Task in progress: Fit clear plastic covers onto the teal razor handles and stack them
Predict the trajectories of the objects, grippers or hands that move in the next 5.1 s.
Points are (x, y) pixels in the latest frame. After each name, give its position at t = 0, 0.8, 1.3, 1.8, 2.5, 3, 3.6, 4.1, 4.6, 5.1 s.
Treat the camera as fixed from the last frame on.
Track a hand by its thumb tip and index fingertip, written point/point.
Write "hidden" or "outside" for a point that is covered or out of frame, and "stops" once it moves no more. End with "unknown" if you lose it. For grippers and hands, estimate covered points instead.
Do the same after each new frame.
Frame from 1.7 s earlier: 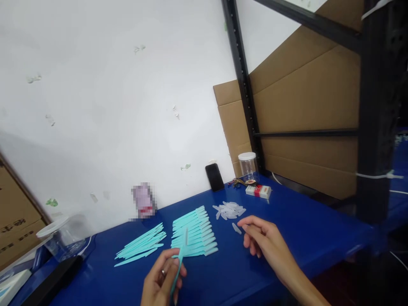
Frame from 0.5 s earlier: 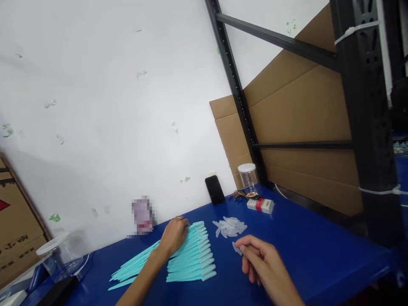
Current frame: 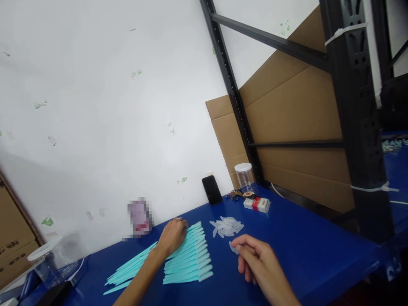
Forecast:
teal razor handle: hidden hidden (117, 278) (155, 283) (198, 291) (199, 299) (173, 245) (184, 235) (185, 233) hidden
clear plastic cover: (233, 247) hidden hidden (238, 252) (220, 268) (216, 286) (188, 236) hidden hidden hidden
left hand: (185, 230)/(189, 230) (128, 267)/(137, 260) (113, 280)/(117, 281) (160, 280)/(157, 293) (194, 289)/(193, 304) (198, 297)/outside (172, 247)/(173, 246) (182, 236)/(185, 236) (182, 236)/(186, 233) (135, 269)/(144, 258)
right hand: (235, 243)/(232, 249) (247, 267)/(236, 259) (245, 263)/(236, 253) (238, 249)/(233, 242) (220, 265)/(226, 266) (215, 287)/(220, 284) (222, 257)/(226, 260) (224, 255)/(227, 260) (225, 254)/(227, 260) (227, 257)/(229, 259)

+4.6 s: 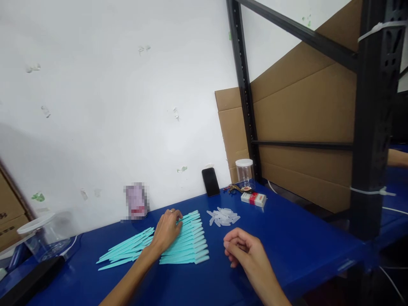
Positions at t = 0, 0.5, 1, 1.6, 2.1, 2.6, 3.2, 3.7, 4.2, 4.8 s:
teal razor handle: (117, 263) (118, 262) (119, 260) (139, 263) (189, 282) (195, 287) (189, 278) (191, 279) (192, 281) (194, 291)
clear plastic cover: hidden hidden hidden hidden (226, 244) (209, 270) (214, 268) (215, 267) (213, 272) (203, 287)
left hand: (178, 221)/(182, 219) (131, 249)/(140, 239) (124, 259)/(126, 261) (141, 270)/(146, 262) (191, 283)/(198, 281) (191, 289)/(203, 290) (188, 282)/(196, 284) (188, 282)/(198, 283) (189, 286)/(199, 287) (191, 296)/(202, 300)
right hand: (223, 240)/(225, 245) (226, 243)/(227, 244) (230, 238)/(228, 239) (235, 236)/(229, 238) (222, 245)/(227, 247) (207, 266)/(214, 270) (213, 259)/(221, 267) (213, 260)/(220, 264) (214, 270)/(216, 269) (204, 284)/(214, 286)

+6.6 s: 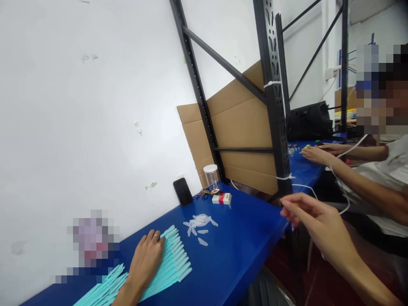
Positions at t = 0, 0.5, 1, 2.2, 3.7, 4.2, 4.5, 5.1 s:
teal razor handle: hidden hidden outside outside outside outside outside (157, 248)
clear plastic cover: (203, 241) (203, 241) (203, 241) (193, 279) (193, 281) (189, 303) (185, 276) (171, 236)
left hand: (156, 244)/(162, 246) (161, 242)/(163, 245) outside outside outside outside outside (156, 253)/(160, 248)

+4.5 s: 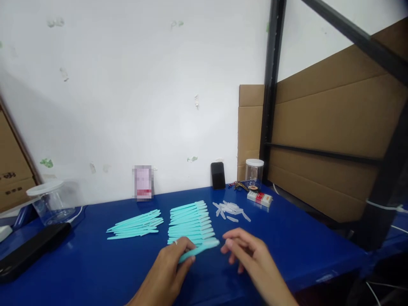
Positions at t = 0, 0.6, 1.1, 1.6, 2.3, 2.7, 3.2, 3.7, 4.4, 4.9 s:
teal razor handle: (193, 252) (189, 208) (188, 209) (190, 209) (195, 207) hidden hidden hidden hidden hidden
clear plastic cover: (212, 242) (201, 205) (200, 206) (201, 206) hidden hidden hidden hidden hidden hidden
clear plastic cover: (232, 218) (232, 218) (232, 218) (232, 218) (232, 218) (232, 218) (231, 219) (247, 238) (254, 235) (256, 236)
left hand: (193, 254)/(194, 258) (187, 211)/(191, 209) (187, 211)/(191, 210) (190, 208)/(194, 209) (192, 210)/(196, 214) (177, 208)/(177, 209) (124, 244)/(134, 235) (123, 244)/(131, 239) unknown
right hand: (226, 238)/(225, 243) (244, 222)/(244, 233) (244, 222)/(245, 233) (245, 224)/(245, 235) (245, 223)/(245, 233) (248, 223)/(245, 231) (236, 220)/(234, 221) (249, 243)/(250, 245) (259, 239)/(257, 248) (263, 241)/(261, 249)

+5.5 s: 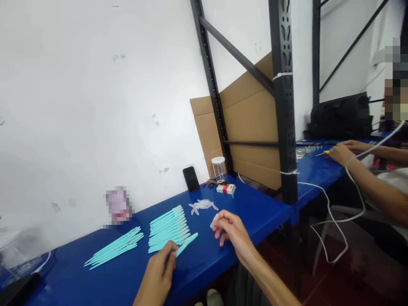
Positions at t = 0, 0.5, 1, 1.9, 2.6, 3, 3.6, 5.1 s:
teal razor handle: (180, 249) (190, 248) (190, 248) (190, 251) (161, 229) (161, 223) (168, 220) (162, 222)
clear plastic cover: (214, 222) (209, 224) (206, 229) (201, 241) (176, 219) (176, 216) hidden hidden
left hand: (179, 250)/(178, 262) (189, 247)/(190, 256) (187, 249)/(187, 254) (187, 250)/(190, 256) (161, 230)/(164, 230) (158, 225)/(161, 226) (165, 223)/(169, 223) (159, 226)/(162, 229)
right hand: (216, 222)/(216, 224) (211, 222)/(213, 223) (208, 222)/(210, 226) (202, 238)/(204, 238) (216, 215)/(215, 215) (216, 214)/(216, 217) stops

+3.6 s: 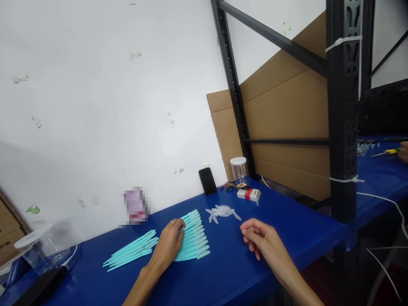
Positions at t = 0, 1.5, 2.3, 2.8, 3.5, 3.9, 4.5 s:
teal razor handle: hidden hidden hidden hidden (122, 265) (166, 261) (199, 273)
teal razor handle: hidden hidden hidden hidden (120, 263) (157, 278) (187, 278)
clear plastic cover: (237, 217) (237, 217) (237, 217) (236, 229) (223, 244) stops
left hand: (181, 229)/(185, 229) (174, 231)/(178, 235) (127, 271)/(137, 258) (117, 276)/(130, 261) (119, 271)/(121, 275) (170, 255)/(165, 260) (196, 274)/(192, 279)
right hand: (241, 228)/(241, 232) (241, 230)/(243, 233) (245, 219)/(247, 219) (238, 229)/(243, 236) (221, 242)/(224, 250) (220, 236)/(222, 237) (222, 234)/(225, 241)

